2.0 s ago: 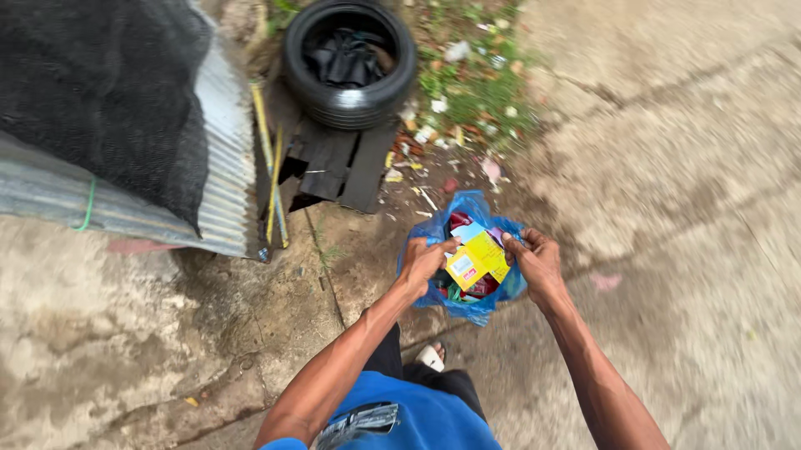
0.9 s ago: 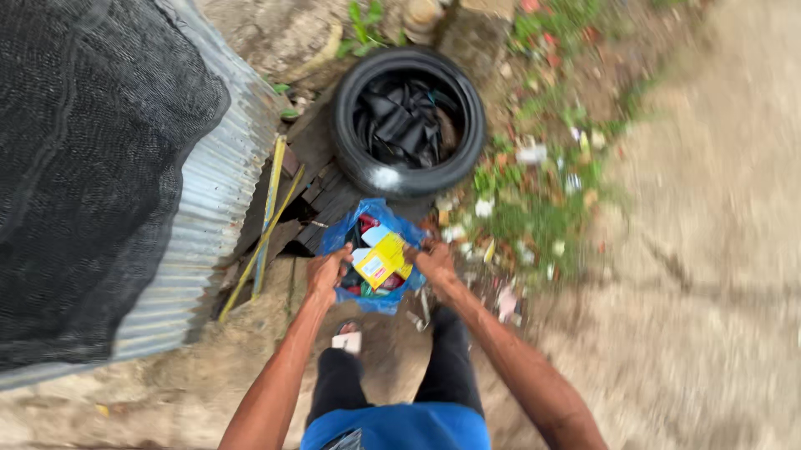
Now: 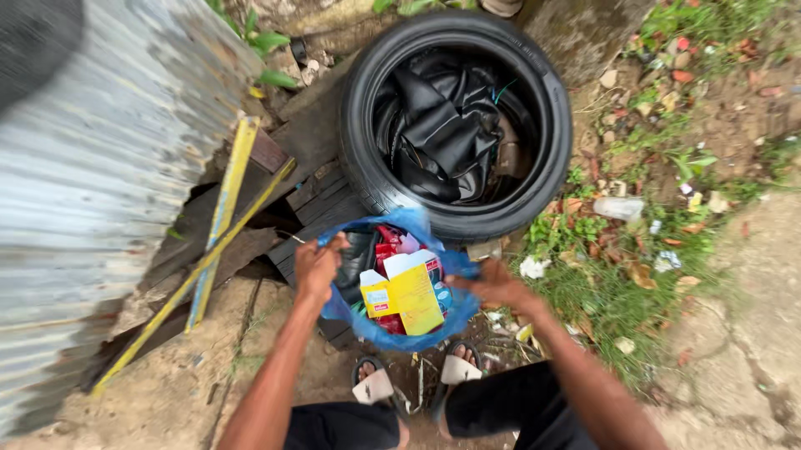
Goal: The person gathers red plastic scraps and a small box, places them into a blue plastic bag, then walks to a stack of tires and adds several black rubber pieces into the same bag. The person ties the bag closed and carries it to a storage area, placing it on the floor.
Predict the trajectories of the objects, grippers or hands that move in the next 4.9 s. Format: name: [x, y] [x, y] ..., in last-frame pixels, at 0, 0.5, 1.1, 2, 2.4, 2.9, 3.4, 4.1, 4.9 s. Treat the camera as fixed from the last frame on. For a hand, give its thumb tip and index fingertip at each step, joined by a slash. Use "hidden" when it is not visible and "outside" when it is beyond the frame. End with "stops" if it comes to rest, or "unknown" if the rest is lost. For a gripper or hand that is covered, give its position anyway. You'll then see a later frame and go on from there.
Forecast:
blue plastic bag: [394, 283] [404, 278] [406, 278] [412, 275] [415, 274] [417, 273] [417, 275] [390, 289] [395, 292]
long black rubber sheet: [444, 122] [437, 125] [462, 79] [428, 104] stops
black rubber piece: hidden hidden hidden [470, 116] [467, 133] [464, 145] [507, 93] [490, 221] [404, 279]
left hand: [349, 225]/[351, 239] [345, 222]/[351, 233] [355, 219]/[361, 228] [364, 229]/[367, 239] [366, 238]/[369, 247] [371, 237]/[373, 248] [371, 220]/[377, 231] [341, 207]/[348, 210] [356, 225]/[368, 223]
right hand: [454, 269]/[467, 283] [413, 187]/[423, 163] [482, 71]/[480, 41] [446, 175]/[452, 122] [435, 184]/[439, 142] [446, 162]/[447, 147] [517, 77]/[518, 62] [502, 233]/[494, 209] [384, 294]/[382, 284]

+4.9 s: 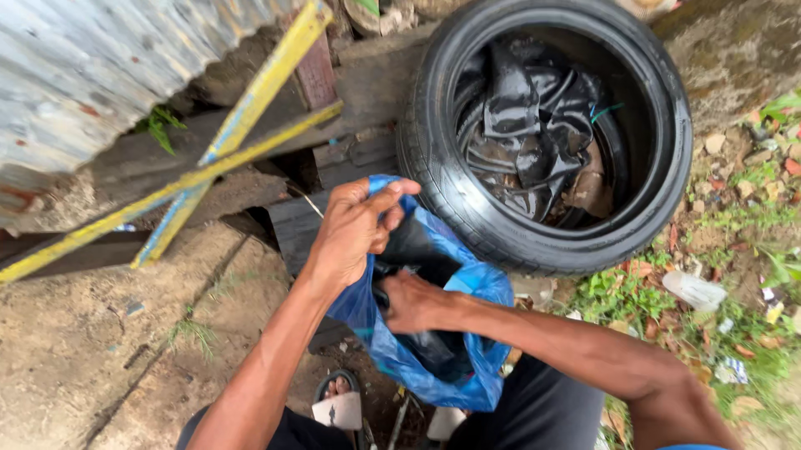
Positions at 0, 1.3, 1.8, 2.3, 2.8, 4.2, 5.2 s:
blue plastic bag: [423, 306] [413, 279] [413, 287] [402, 275] [406, 279] [416, 283] [403, 284]
long black rubber sheet: [511, 98] [511, 98] [511, 98] [507, 90] [574, 66] [716, 133] [592, 246]
black rubber piece: [425, 294] [441, 286] [445, 297] [444, 290] [446, 286] [420, 281] [420, 281]
left hand: [400, 192]/[416, 196] [429, 298]/[433, 254] [436, 294]/[431, 256] [436, 292]/[431, 264] [438, 287]/[434, 266] [396, 164]/[389, 179] [408, 156]/[396, 183]
right hand: [389, 306]/[390, 291] [513, 239]/[495, 230] [531, 153]/[538, 149] [510, 102]/[505, 114] [643, 49]/[638, 41] [756, 68]/[743, 61] [618, 134]/[607, 129]

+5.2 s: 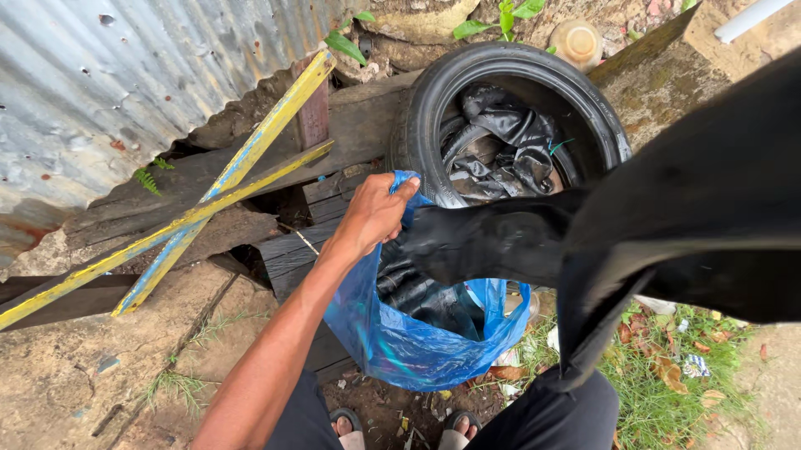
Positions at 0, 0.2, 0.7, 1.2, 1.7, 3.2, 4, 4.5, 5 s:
blue plastic bag: [419, 300] [413, 303] [415, 309] [420, 305] [425, 299] [412, 296] [408, 287] [416, 271] [413, 274]
long black rubber sheet: [613, 231] [604, 207] [432, 269] [450, 259] [436, 272] [443, 308] [444, 283] stops
left hand: [418, 178]/[405, 203] [415, 184]/[402, 210] [415, 196]/[401, 224] [424, 218]/[418, 237] [421, 224]/[416, 234] [432, 298]/[441, 249] [454, 220]/[421, 215] [453, 223]/[425, 223] [453, 224]/[424, 221]
right hand: [618, 140]/[607, 137] [606, 150]/[593, 146] [442, 268]/[439, 242] [380, 264]/[387, 249] [465, 252]/[507, 210] [522, 336]/[523, 330] [525, 188]/[547, 183] [513, 174]/[516, 156] [514, 167]/[505, 154]

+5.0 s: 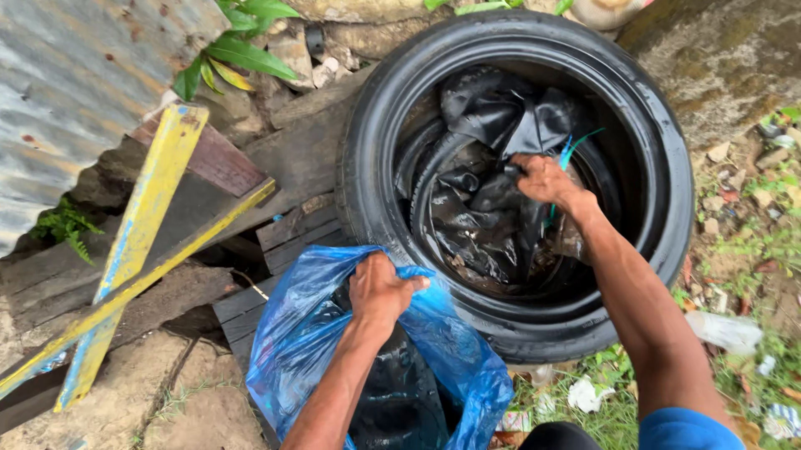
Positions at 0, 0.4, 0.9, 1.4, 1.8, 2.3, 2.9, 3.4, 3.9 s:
blue plastic bag: [376, 356] [373, 364] [375, 362] [375, 358] [375, 349] [378, 348] [383, 348] [394, 357] [393, 354]
crumpled black rubber piece: [513, 122] [527, 126] [669, 108] [597, 207] [540, 189] [528, 196] [523, 207] [565, 183] [632, 210]
left hand: [427, 284]/[393, 279] [429, 284]/[392, 282] [429, 279]/[393, 277] [429, 279]/[394, 273] [429, 279]/[393, 273] [430, 279]/[395, 274] [434, 274]/[398, 261] [437, 269]/[402, 252] [414, 227]/[397, 236]
right hand: [522, 177]/[511, 158] [599, 148]/[591, 134] outside/[794, 76] [662, 146]/[646, 122] [537, 178]/[526, 163] [518, 186]/[545, 121] [517, 180]/[522, 160] [612, 146]/[647, 131] [696, 146]/[712, 134]

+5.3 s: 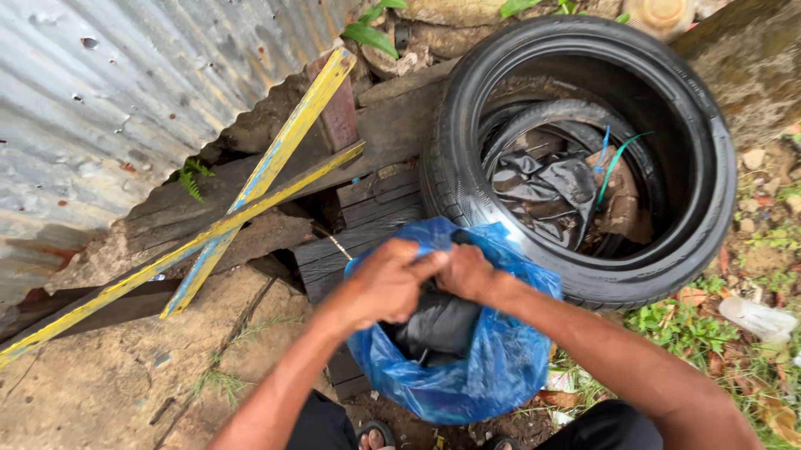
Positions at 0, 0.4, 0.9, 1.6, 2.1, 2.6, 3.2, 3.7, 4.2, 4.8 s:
blue plastic bag: [451, 328] [452, 319] [459, 319] [446, 314] [444, 319] [441, 322] [438, 312] [448, 311] [456, 312] [446, 306]
crumpled black rubber piece: [438, 323] [440, 342] [475, 336] [485, 330] [485, 333] [481, 335] [481, 329] [455, 311] stops
muddy black rubber piece: [544, 194] [544, 194] [544, 194] [544, 194] [542, 203] [597, 168] [756, 82] [760, 69] [741, 102] [583, 217]
left hand: [441, 258]/[420, 293] [502, 261]/[490, 243] [473, 305]/[471, 303] [450, 306]/[459, 281] [449, 309]/[457, 284] [451, 306]/[457, 282] [460, 297]/[465, 273] [496, 266]/[490, 250] [415, 207]/[419, 224] [381, 187]/[386, 203]
right hand: [435, 275]/[438, 270] [484, 287]/[490, 279] [556, 365]/[560, 359] [535, 216]/[538, 157] [538, 188]/[536, 184] [647, 164]/[643, 149] outside outside outside [726, 174]/[734, 109]

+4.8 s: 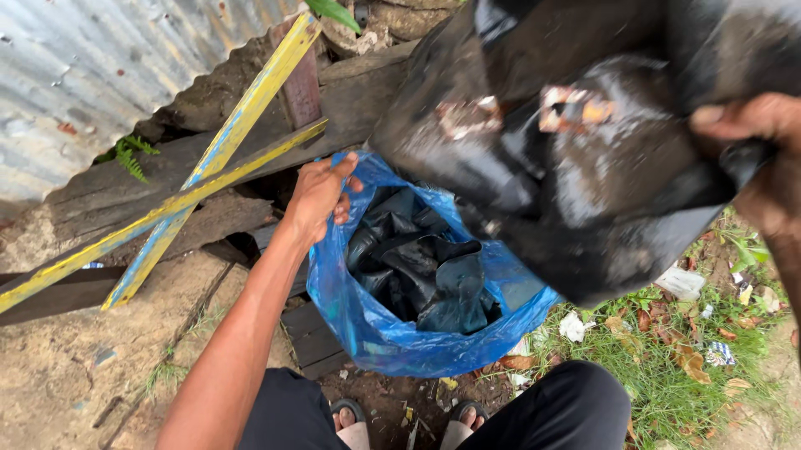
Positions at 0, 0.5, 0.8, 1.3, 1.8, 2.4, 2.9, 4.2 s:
blue plastic bag: [419, 275] [388, 280] [410, 287] [419, 286] [409, 282] [402, 278] [423, 282] [397, 278]
muddy black rubber piece: [576, 150] [466, 262] [432, 267] [422, 246] [421, 277] [446, 265] [443, 275] [429, 248]
left hand: [351, 158]/[357, 174] [339, 150]/[358, 162] [377, 176]/[391, 185] [395, 205]/[400, 202] [423, 232]/[398, 230] [412, 274]/[392, 226] [385, 259]/[397, 239] [423, 285]/[410, 248]
right hand: [679, 127]/[687, 66] [552, 249]/[534, 213] [489, 237]/[476, 218] [447, 210]/[447, 194] [407, 279]/[410, 254] [498, 268]/[477, 246] [564, 354]/[563, 351] [468, 196]/[469, 194]

